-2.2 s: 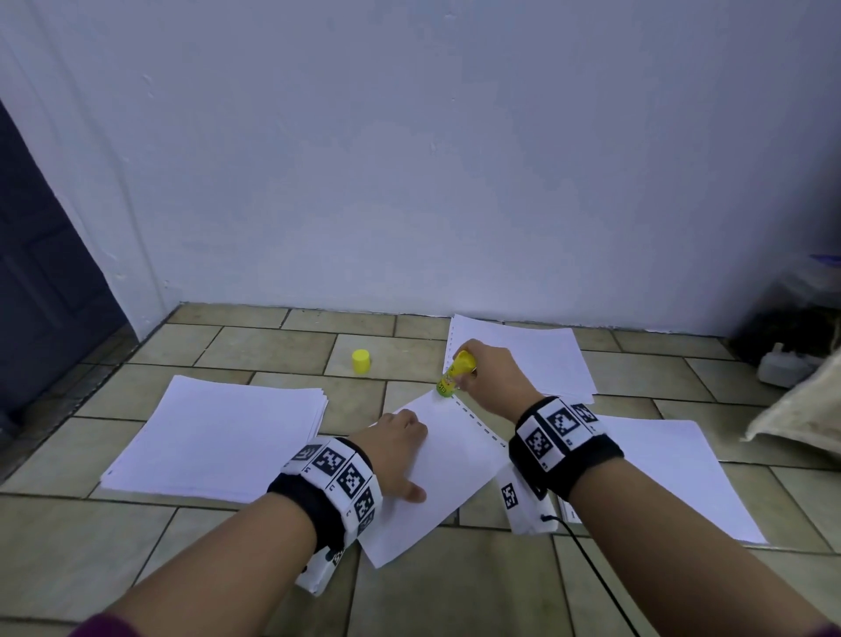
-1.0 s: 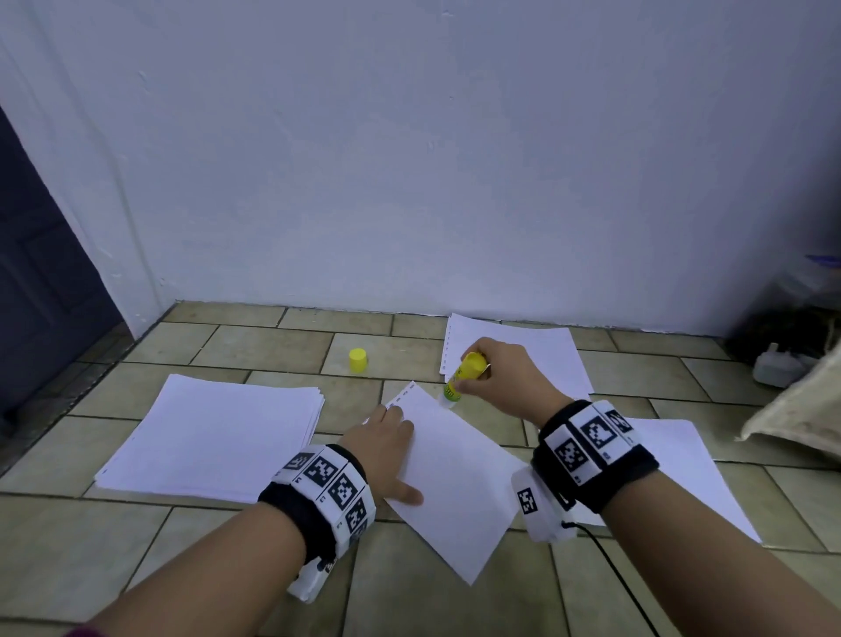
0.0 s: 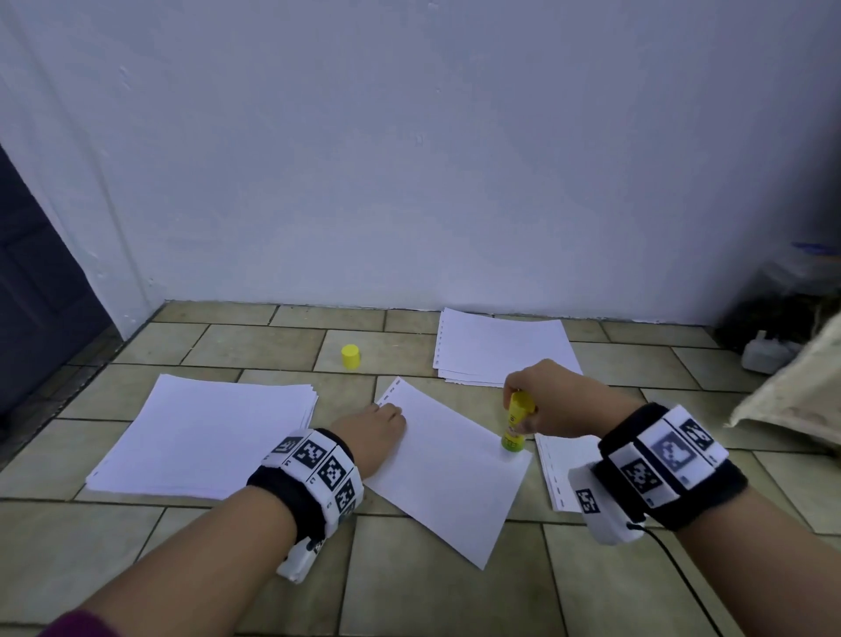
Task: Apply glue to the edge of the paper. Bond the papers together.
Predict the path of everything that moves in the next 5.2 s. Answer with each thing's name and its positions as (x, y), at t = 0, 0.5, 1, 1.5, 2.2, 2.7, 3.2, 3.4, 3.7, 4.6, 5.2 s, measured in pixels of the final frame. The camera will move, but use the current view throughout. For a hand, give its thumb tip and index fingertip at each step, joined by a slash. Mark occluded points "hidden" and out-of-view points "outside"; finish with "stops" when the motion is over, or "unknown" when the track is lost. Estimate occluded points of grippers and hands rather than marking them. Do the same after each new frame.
yellow glue stick: (518, 422) (488, 313) (410, 342) stops
white perforated paper sheet: (443, 466) (440, 437) (407, 486) stops
white perforated paper sheet: (568, 462) (568, 462) (568, 462) (568, 462) (624, 449) (537, 436) (463, 418) stops
left hand: (379, 439)/(401, 411) (388, 456)/(393, 416) (381, 450)/(385, 399) (384, 454)/(384, 401) (385, 469)/(387, 404) (388, 469)/(389, 401) (390, 474)/(393, 413) (389, 474)/(394, 415) (389, 475)/(395, 412) (389, 474)/(396, 410) (388, 476)/(390, 401)
right hand: (510, 424)/(504, 405) (493, 310)/(488, 320) (409, 357)/(411, 346) (432, 379)/(455, 355) (557, 471)/(587, 458) (461, 410)/(473, 401) (382, 426)/(419, 426) (381, 426)/(418, 429) (380, 429)/(421, 430) (381, 431)/(424, 430) (379, 438)/(425, 390)

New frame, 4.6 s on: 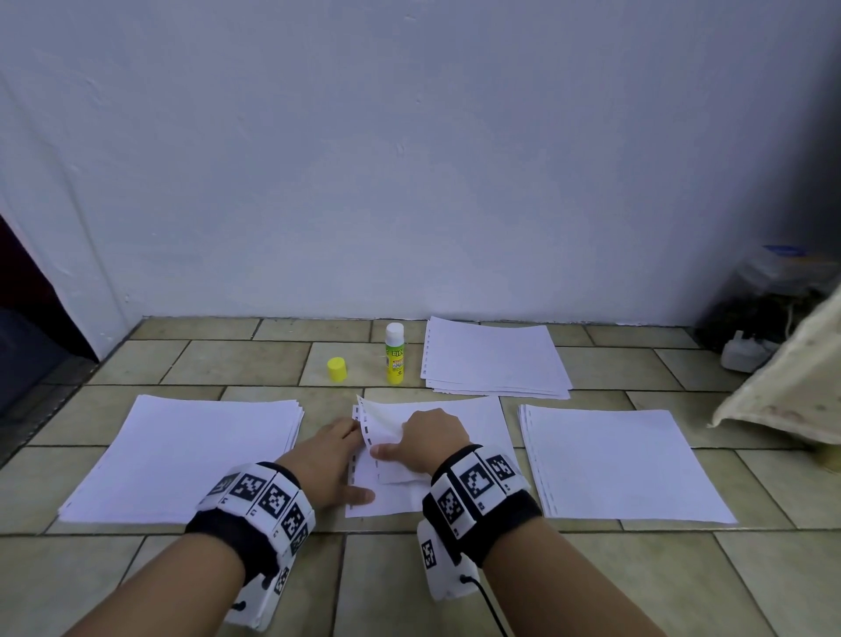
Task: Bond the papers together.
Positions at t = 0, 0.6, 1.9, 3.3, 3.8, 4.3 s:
white perforated paper sheet: (453, 429) (454, 432) (445, 442) (439, 450) stops
left hand: (379, 489)/(384, 423) (378, 492)/(378, 414) (361, 509)/(363, 421) (355, 491)/(352, 415) stops
right hand: (370, 446)/(413, 442) (368, 453)/(413, 401) (370, 466)/(406, 435) (378, 495)/(399, 438) stops

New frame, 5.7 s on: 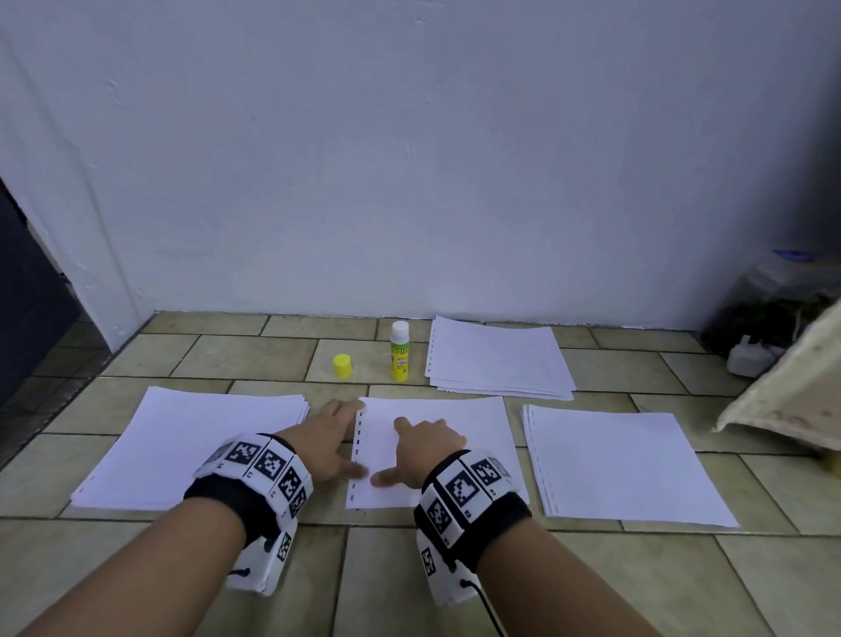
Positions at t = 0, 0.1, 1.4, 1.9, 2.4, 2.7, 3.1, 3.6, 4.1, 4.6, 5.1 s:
white perforated paper sheet: (435, 449) (435, 449) (432, 453) (413, 502) (401, 496) (406, 489) (415, 483) (417, 489) (396, 497) (409, 459) (414, 456)
left hand: (367, 468)/(363, 403) (367, 484)/(368, 407) (366, 489)/(367, 410) (401, 487)/(401, 447) (368, 487)/(365, 410) (369, 489)/(360, 409) (370, 485)/(354, 407) (369, 468)/(346, 426) (342, 479)/(371, 432) (353, 478)/(350, 408) (353, 481)/(350, 413)
right hand: (374, 478)/(406, 430) (386, 467)/(407, 429) (455, 445)/(477, 407) (431, 477)/(447, 433) (391, 482)/(400, 427) (388, 472)/(366, 422) (422, 446)/(424, 401) (446, 441)/(446, 422) (399, 452)/(403, 443) (388, 466)/(387, 428) (384, 466)/(364, 415)

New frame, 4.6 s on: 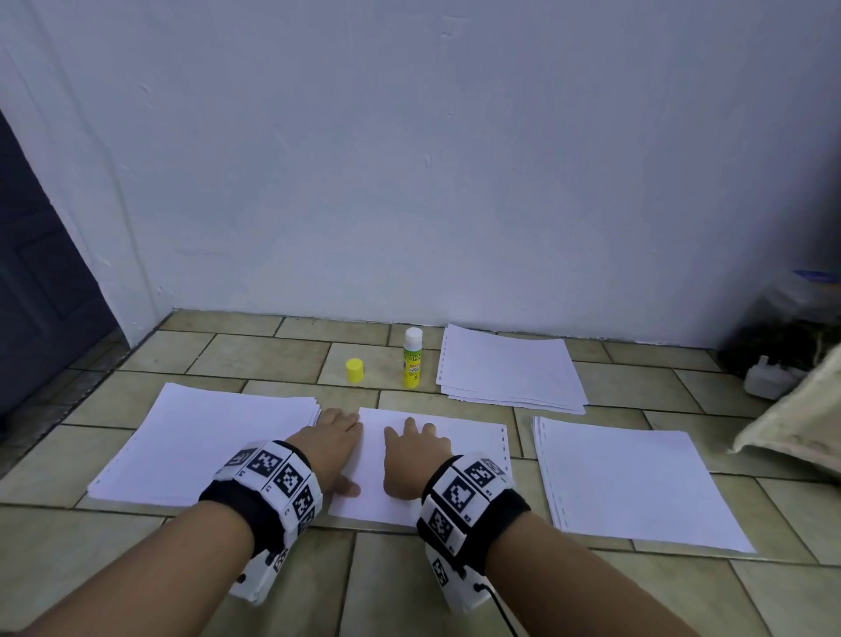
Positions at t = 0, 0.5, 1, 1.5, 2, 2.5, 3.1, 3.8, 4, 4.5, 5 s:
white perforated paper sheet: (418, 466) (423, 464) (427, 464) (421, 499) (412, 501) (420, 492) (421, 473) (425, 466) (425, 465) (429, 459) (534, 401)
left hand: (361, 483)/(361, 413) (361, 486)/(360, 418) (363, 488)/(361, 415) (400, 493)/(407, 440) (390, 480)/(379, 427) (390, 492)/(372, 417) (389, 470)/(357, 449) (371, 476)/(354, 407) (372, 475)/(353, 407) (374, 474)/(355, 406) (367, 488)/(359, 407)
right hand: (397, 472)/(397, 434) (393, 472)/(375, 420) (454, 466)/(471, 422) (447, 451)/(441, 428) (403, 479)/(411, 429) (417, 451)/(410, 415) (430, 520)/(453, 457) (460, 504)/(488, 402) (457, 500)/(478, 406) (488, 482)/(470, 442) (591, 417)/(564, 390)

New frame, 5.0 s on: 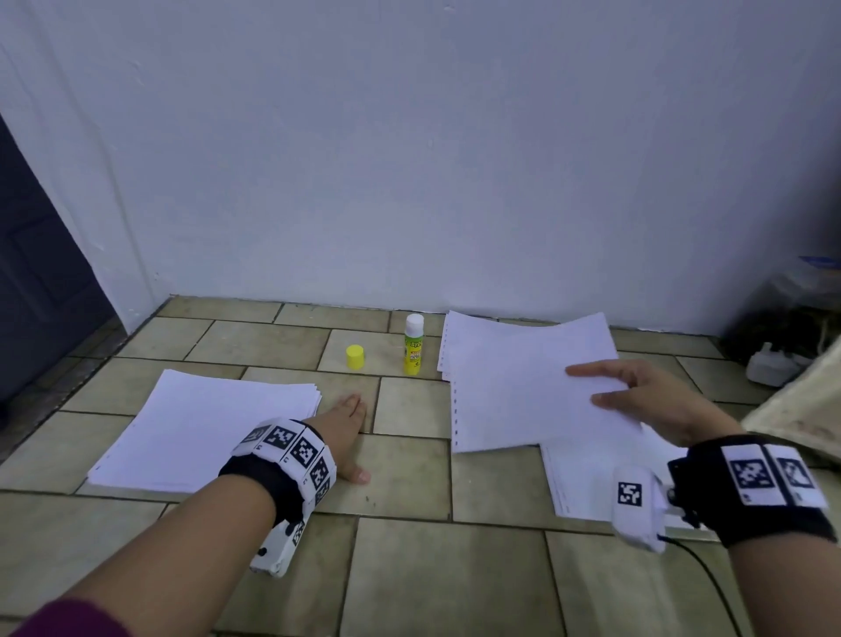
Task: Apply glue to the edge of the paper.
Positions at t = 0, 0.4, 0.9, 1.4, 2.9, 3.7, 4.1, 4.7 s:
yellow glue stick: (413, 344) (413, 344) (413, 344) (413, 344) (413, 344) (413, 344) (413, 343) (479, 370)
white perforated paper sheet: (536, 387) (506, 332) (500, 337) (508, 349) stops
white perforated paper sheet: (206, 428) (206, 428) (206, 428) (206, 428) (363, 405) (405, 448) (407, 448) (411, 445)
left hand: (368, 474)/(360, 393) (367, 476)/(359, 394) (365, 479)/(361, 396) (366, 475)/(361, 394) (405, 432)/(404, 431) (431, 493)/(438, 429) (418, 489)/(436, 430) (434, 482)/(442, 423)
right hand: (594, 403)/(567, 376) (556, 350)/(535, 325) (531, 387)/(533, 360) (512, 391)/(536, 347) (502, 490)/(533, 433) (553, 422)/(541, 432) (409, 350)/(426, 322) (474, 384)/(482, 363)

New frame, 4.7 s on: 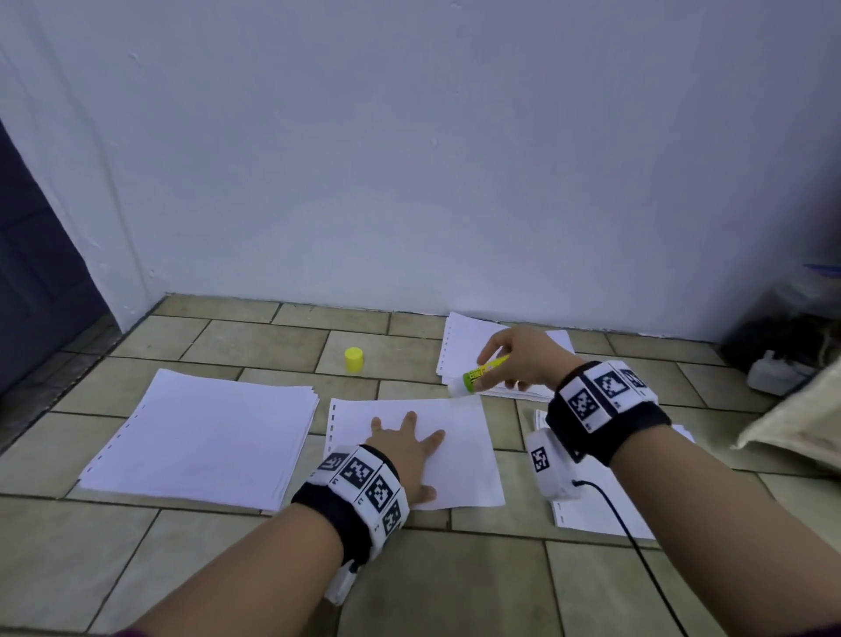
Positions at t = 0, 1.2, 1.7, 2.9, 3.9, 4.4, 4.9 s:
yellow glue stick: (480, 376) (500, 454) (512, 383) (487, 448) (463, 376) (467, 402) (500, 395)
white perforated paper sheet: (410, 450) (411, 452) (411, 489) (414, 468) (414, 471) (413, 473) (410, 496)
left hand: (433, 490)/(441, 429) (416, 471)/(431, 430) (407, 509)/(441, 456) (411, 507)/(424, 429) (416, 497)/(415, 436) (411, 501)/(414, 438) (416, 503)/(396, 452)
right hand: (474, 390)/(483, 368) (495, 461)/(484, 432) (522, 379)/(521, 365) (486, 444)/(473, 425) (460, 379)/(465, 361) (463, 402)/(461, 380) (497, 393)/(501, 376)

